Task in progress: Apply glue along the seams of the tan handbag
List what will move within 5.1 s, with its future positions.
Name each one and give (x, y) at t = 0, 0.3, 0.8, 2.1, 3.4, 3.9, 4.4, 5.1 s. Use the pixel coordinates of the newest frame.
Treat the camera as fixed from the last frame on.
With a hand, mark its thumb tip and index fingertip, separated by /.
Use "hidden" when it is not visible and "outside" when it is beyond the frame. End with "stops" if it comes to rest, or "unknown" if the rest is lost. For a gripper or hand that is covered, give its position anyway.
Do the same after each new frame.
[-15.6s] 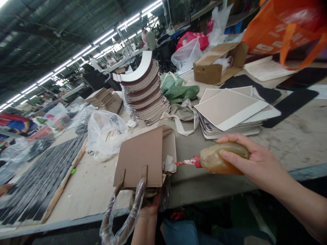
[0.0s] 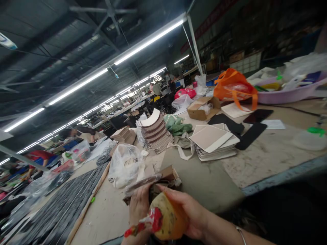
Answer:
tan handbag: (156, 187) (158, 184) (161, 195) (169, 193) stops
glue bottle with red nozzle: (166, 216) (169, 211) (209, 162) (200, 160) (202, 164) (202, 169) (203, 167) (204, 170)
left hand: (153, 198)/(153, 184) (153, 193)/(155, 183) (145, 178)/(144, 175) (160, 166)/(160, 164) (162, 166)/(162, 163) (162, 166)/(161, 164) stops
right hand: (166, 190)/(156, 186) (169, 184)/(159, 182) (212, 151)/(207, 151) (200, 164)/(201, 157) (200, 165)/(201, 159) (201, 168)/(201, 163) stops

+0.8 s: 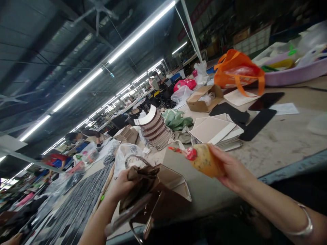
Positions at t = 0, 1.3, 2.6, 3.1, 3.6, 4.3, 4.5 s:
tan handbag: (159, 194) (167, 192) stops
glue bottle with red nozzle: (205, 160) (197, 158) (200, 161) (202, 165) (202, 163) (203, 166) (198, 160)
left hand: (142, 178)/(142, 175) (158, 165)/(158, 163) (159, 165)/(160, 161) (159, 165)/(159, 163) stops
right hand: (207, 148)/(203, 147) (197, 161)/(198, 154) (198, 162)/(199, 155) (200, 165)/(200, 159) (202, 164)/(202, 158) (201, 166)/(201, 160) (198, 159)/(199, 153)

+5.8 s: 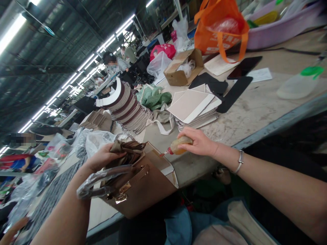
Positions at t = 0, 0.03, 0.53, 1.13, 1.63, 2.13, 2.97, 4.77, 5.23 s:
tan handbag: (141, 180) (141, 180) (142, 180) (142, 180) (142, 181) (143, 180) (141, 173) hidden (139, 162)
glue bottle with red nozzle: (180, 146) (180, 144) (180, 148) (183, 151) (184, 151) (187, 151) (183, 149) (181, 154) (176, 162)
left hand: (128, 155)/(129, 152) (128, 155)/(129, 152) (129, 154)/(130, 151) (129, 155)/(129, 152) (129, 155)/(129, 152) (126, 158)/(126, 155) (121, 160)/(122, 157) unknown
right hand: (179, 147)/(179, 139) (178, 146)/(179, 138) (178, 148)/(178, 142) (180, 149)/(180, 143) (181, 148)/(181, 143) (184, 149)/(183, 143) (180, 146)/(181, 141) (179, 148)/(181, 144) (174, 157)/(176, 153)

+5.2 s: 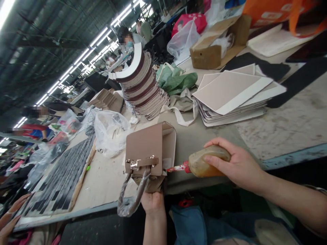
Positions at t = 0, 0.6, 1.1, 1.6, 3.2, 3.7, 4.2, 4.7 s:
glue bottle with red nozzle: (207, 162) (208, 160) (206, 165) (206, 165) (207, 164) (207, 163) (206, 164) (214, 153)
right hand: (206, 156)/(207, 150) (205, 155)/(206, 150) (205, 163)/(204, 156) (206, 162)/(204, 156) (205, 157)/(206, 153) (205, 155)/(206, 152) (204, 156)/(205, 154) (212, 147)/(214, 143)

